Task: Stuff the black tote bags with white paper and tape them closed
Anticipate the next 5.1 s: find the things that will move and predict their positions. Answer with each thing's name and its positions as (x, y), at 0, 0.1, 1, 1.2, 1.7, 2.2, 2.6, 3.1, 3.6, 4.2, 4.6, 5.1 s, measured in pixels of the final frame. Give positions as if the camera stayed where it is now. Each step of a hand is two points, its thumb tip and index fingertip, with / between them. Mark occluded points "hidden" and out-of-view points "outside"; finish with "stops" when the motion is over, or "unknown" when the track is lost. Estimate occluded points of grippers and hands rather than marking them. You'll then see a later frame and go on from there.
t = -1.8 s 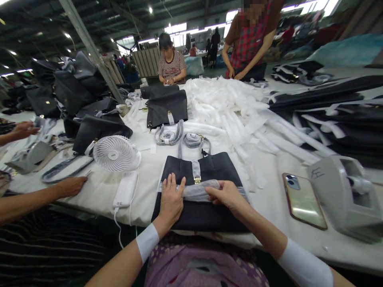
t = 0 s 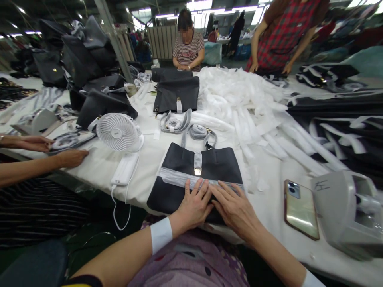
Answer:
left hand: (214, 206)/(213, 187) (214, 208)/(214, 189) (209, 208)/(216, 195) (209, 208)/(216, 195) (208, 207)/(216, 196) (208, 207)/(215, 196) (209, 208)/(217, 196) (212, 207)/(216, 192) unknown
right hand: (218, 197)/(212, 186) (217, 201)/(210, 189) outside/(380, 237) outside outside outside/(382, 285) outside (215, 197)/(222, 208) (212, 185)/(221, 195) (209, 184)/(223, 190) (216, 184)/(233, 187) (229, 184)/(247, 199)

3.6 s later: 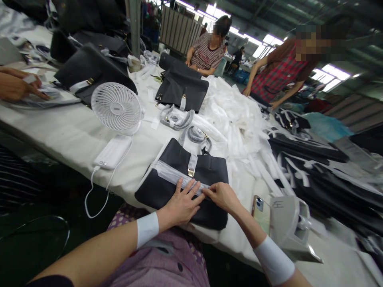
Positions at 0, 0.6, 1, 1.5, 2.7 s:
black tote bag: (186, 183) (186, 183) (186, 183) (186, 183) (193, 194)
translucent white paper strip: (184, 181) (183, 180) (186, 181) (187, 183) (194, 185)
right hand: (204, 187)/(210, 198) (201, 186)/(211, 193) (207, 187)/(220, 192) (218, 189)/(230, 205) (244, 213)/(231, 219)

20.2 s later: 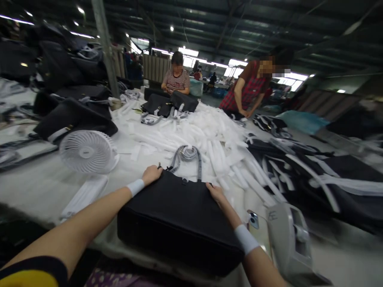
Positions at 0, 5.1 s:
right hand: (206, 183)/(206, 190) (225, 231)/(217, 215)

